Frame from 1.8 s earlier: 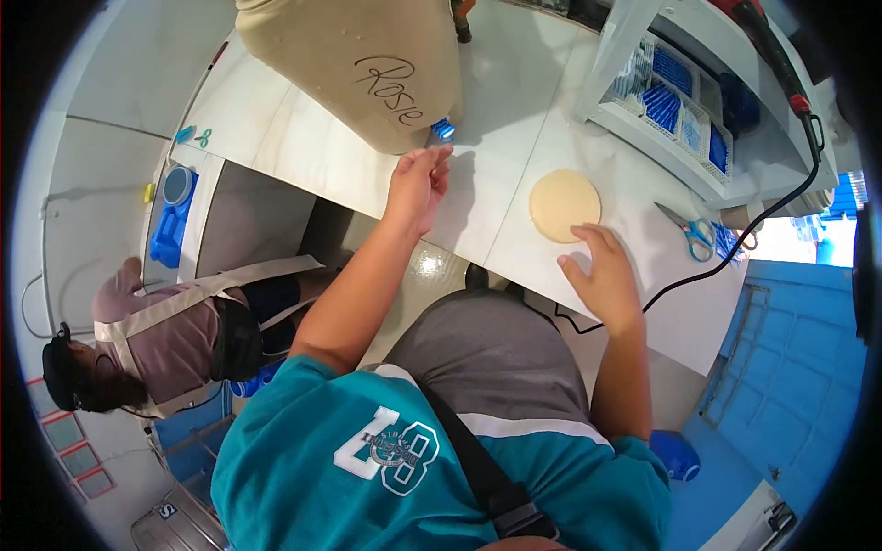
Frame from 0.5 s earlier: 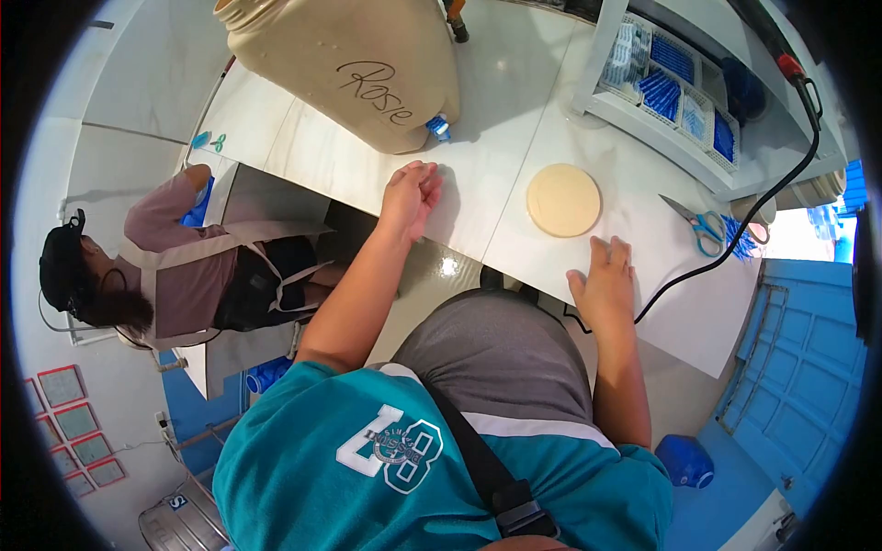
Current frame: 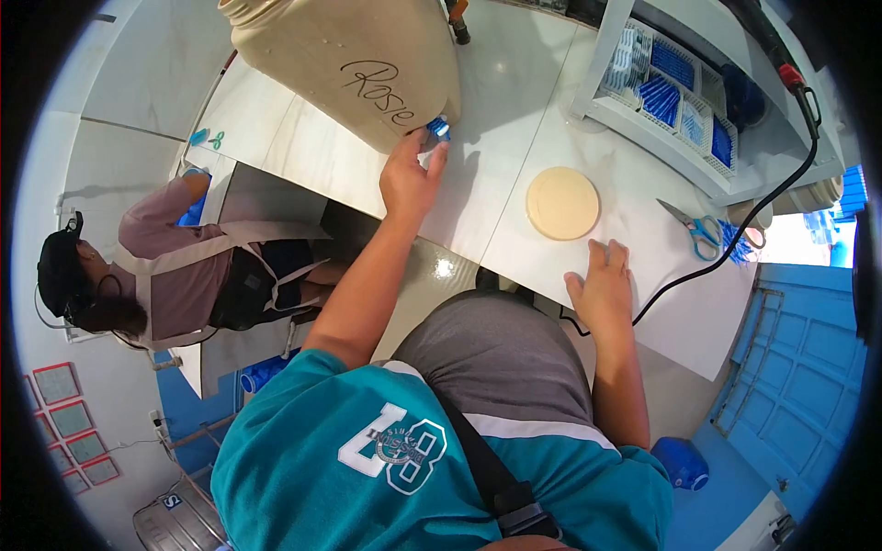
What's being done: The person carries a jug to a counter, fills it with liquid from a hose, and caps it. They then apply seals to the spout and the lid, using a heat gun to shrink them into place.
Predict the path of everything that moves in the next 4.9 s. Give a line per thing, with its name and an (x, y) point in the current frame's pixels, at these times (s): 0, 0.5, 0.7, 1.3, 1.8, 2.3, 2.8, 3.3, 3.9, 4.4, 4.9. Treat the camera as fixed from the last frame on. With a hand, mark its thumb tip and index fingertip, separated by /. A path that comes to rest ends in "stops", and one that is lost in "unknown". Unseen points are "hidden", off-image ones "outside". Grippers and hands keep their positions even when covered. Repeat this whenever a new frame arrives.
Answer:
left hand: (445, 149)/(423, 135) (450, 133)/(432, 127) (448, 133)/(429, 126) (449, 135)/(429, 129) (442, 154)/(424, 142) (449, 181)/(438, 165) (442, 168)/(425, 156) (444, 142)/(428, 131) stops
right hand: (574, 278)/(595, 244) (573, 277)/(595, 243) (574, 277)/(595, 243) (574, 277)/(596, 243) (575, 280)/(597, 245) (571, 286)/(595, 245) (553, 233)/(563, 212) (451, 138)/(453, 126) (453, 128)/(454, 127) stops

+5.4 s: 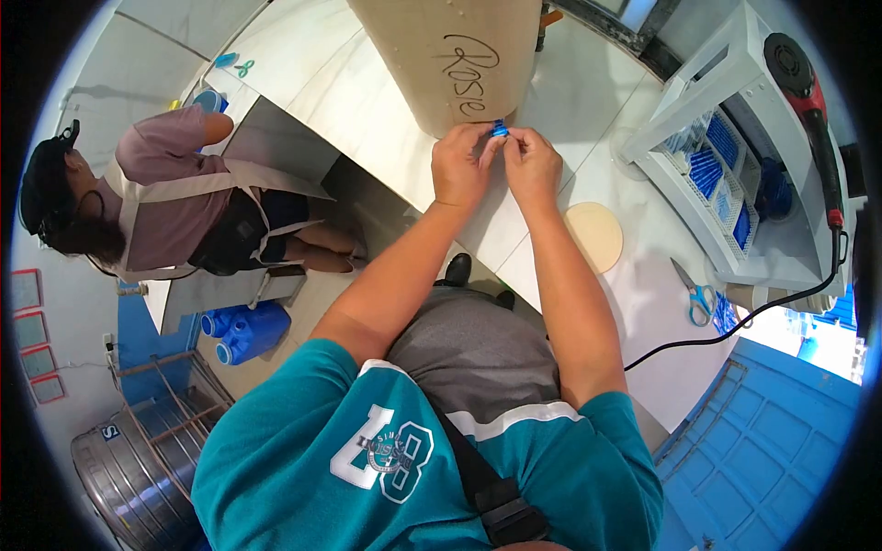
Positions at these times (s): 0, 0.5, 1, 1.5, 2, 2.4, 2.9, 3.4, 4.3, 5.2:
left hand: (500, 136)/(493, 127) (492, 141)/(483, 133) (493, 141)/(485, 131) (486, 153)/(479, 141) (471, 188)/(471, 178) (472, 189)/(472, 179) (471, 192)/(474, 182) (468, 191)/(471, 181) (478, 138)/(492, 142) (482, 137)/(500, 142)
right hand: (511, 137)/(512, 134) (503, 138)/(510, 126) (501, 135)/(507, 129) (512, 140)/(516, 127) (501, 222)/(515, 193) (505, 255)/(513, 226) (511, 274)/(515, 252) (504, 267)/(513, 253) (495, 262)/(507, 251) (498, 262)/(506, 250)

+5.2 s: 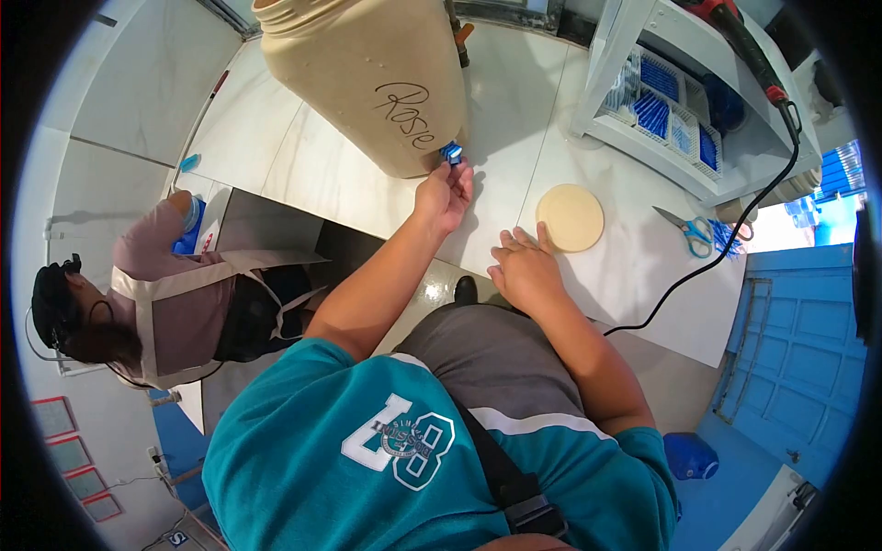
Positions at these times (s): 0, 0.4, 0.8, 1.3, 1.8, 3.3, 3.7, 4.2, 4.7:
blue-handled scissors: (690, 230) (690, 230) (690, 230) (690, 230) (690, 230) (696, 232) (651, 233) (578, 199) (502, 193)
left hand: (443, 163)/(460, 162) (444, 167)/(457, 165) (439, 144)/(459, 151) (452, 139)/(459, 151) (458, 143)/(458, 148) (458, 163)/(459, 163) (460, 163)/(460, 166) (458, 169)/(460, 165) (458, 172)/(461, 166)
right hand: (494, 269)/(498, 256) (493, 269)/(499, 255) (492, 268)/(499, 256) (492, 269)/(500, 256) (492, 268)/(500, 255) (666, 207)/(666, 198) (655, 239)/(658, 230) (585, 222)/(594, 193) (504, 217)/(525, 192)

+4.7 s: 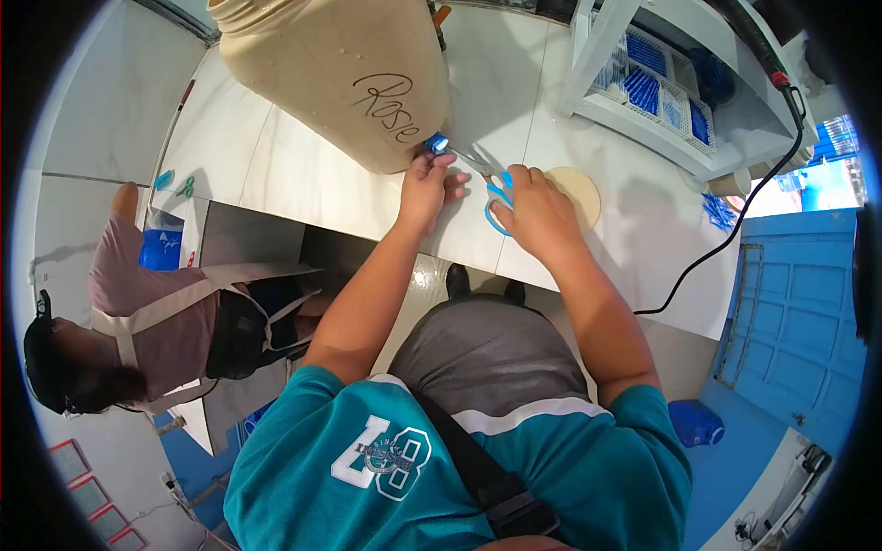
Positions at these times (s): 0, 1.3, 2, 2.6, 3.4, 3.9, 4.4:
blue-handled scissors: (493, 182) (606, 177) (622, 190) stops
crumpled blue shrink seal: (437, 143) (436, 140) (436, 143) (445, 142) (726, 216) stops
left hand: (444, 162)/(447, 155) (438, 151)/(446, 155) (443, 150)/(450, 158) (449, 159)/(449, 159) (448, 159)/(443, 155) (480, 182)/(459, 170) (477, 186)/(464, 171)
right hand: (498, 208)/(518, 180) (602, 191)/(617, 174) (454, 136)/(448, 129) (467, 134)/(461, 128) (733, 234)/(746, 233) (695, 272)/(700, 242) (636, 86)/(644, 74)

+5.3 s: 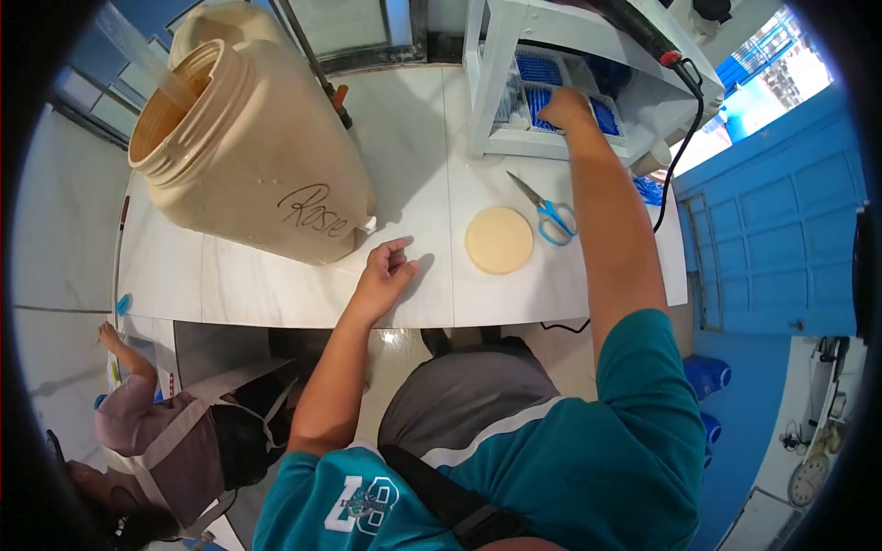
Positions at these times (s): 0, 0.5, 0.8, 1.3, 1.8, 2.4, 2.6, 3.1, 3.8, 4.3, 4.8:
blue printed shrink seal sleeve: hidden hidden hidden hidden (556, 96) (551, 87) (476, 192) (459, 218) (458, 243) (457, 236) (389, 272)
left hand: (415, 266)/(406, 244) (416, 260)/(404, 243) (417, 258)/(403, 241) (417, 259)/(403, 243) (419, 261)/(404, 243) (420, 258)/(408, 242) (443, 225)/(432, 205) (460, 214)/(454, 215) (444, 235)/(433, 225) (442, 245)/(428, 241) (384, 272)/(385, 270)
right hand: (543, 117)/(554, 107) (563, 94)/(569, 86) (564, 95)/(561, 88) (552, 102)/(553, 98) (550, 100)/(561, 96) (548, 80)/(544, 75) (474, 173)/(471, 156) (473, 218)/(475, 218) (471, 246)/(461, 249) (467, 240)/(457, 248) (409, 215)/(413, 188)

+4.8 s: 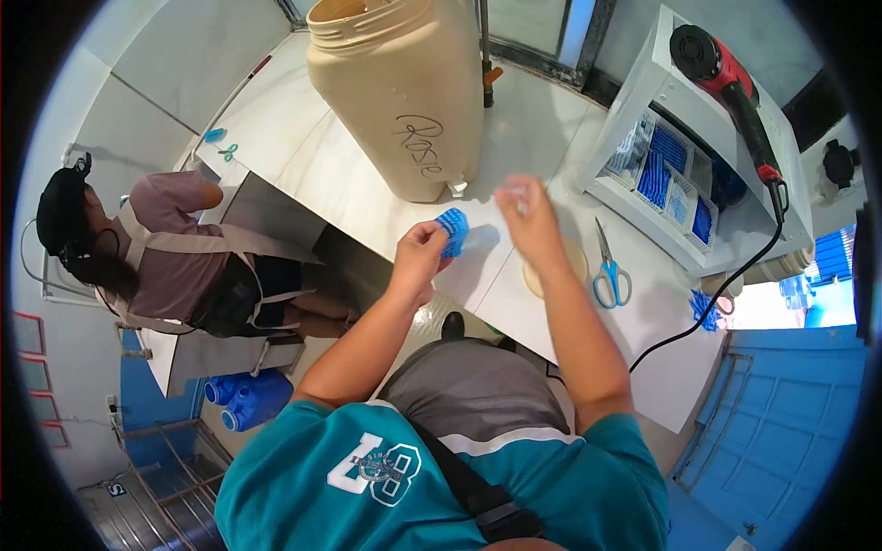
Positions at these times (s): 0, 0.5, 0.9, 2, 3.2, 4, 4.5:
blue printed shrink seal sleeve: (451, 231) (420, 248) (424, 235) (457, 189) (453, 198) (458, 193) (457, 188)
orange valve lever: (492, 76) (495, 71) (499, 87) (502, 87) (502, 87) (502, 87) (500, 96)
left hand: (447, 228)/(449, 229) (416, 248)/(411, 247) (423, 237)/(415, 234) (460, 199)/(440, 185) (467, 218)/(433, 191) (469, 205)/(437, 188) (468, 211)/(444, 181)
right hand: (494, 195)/(510, 178) (501, 84)/(494, 68) (510, 83)/(515, 68) (708, 93)/(726, 98) (513, 203)/(519, 174) (516, 119)/(512, 94) (519, 126)/(515, 98)

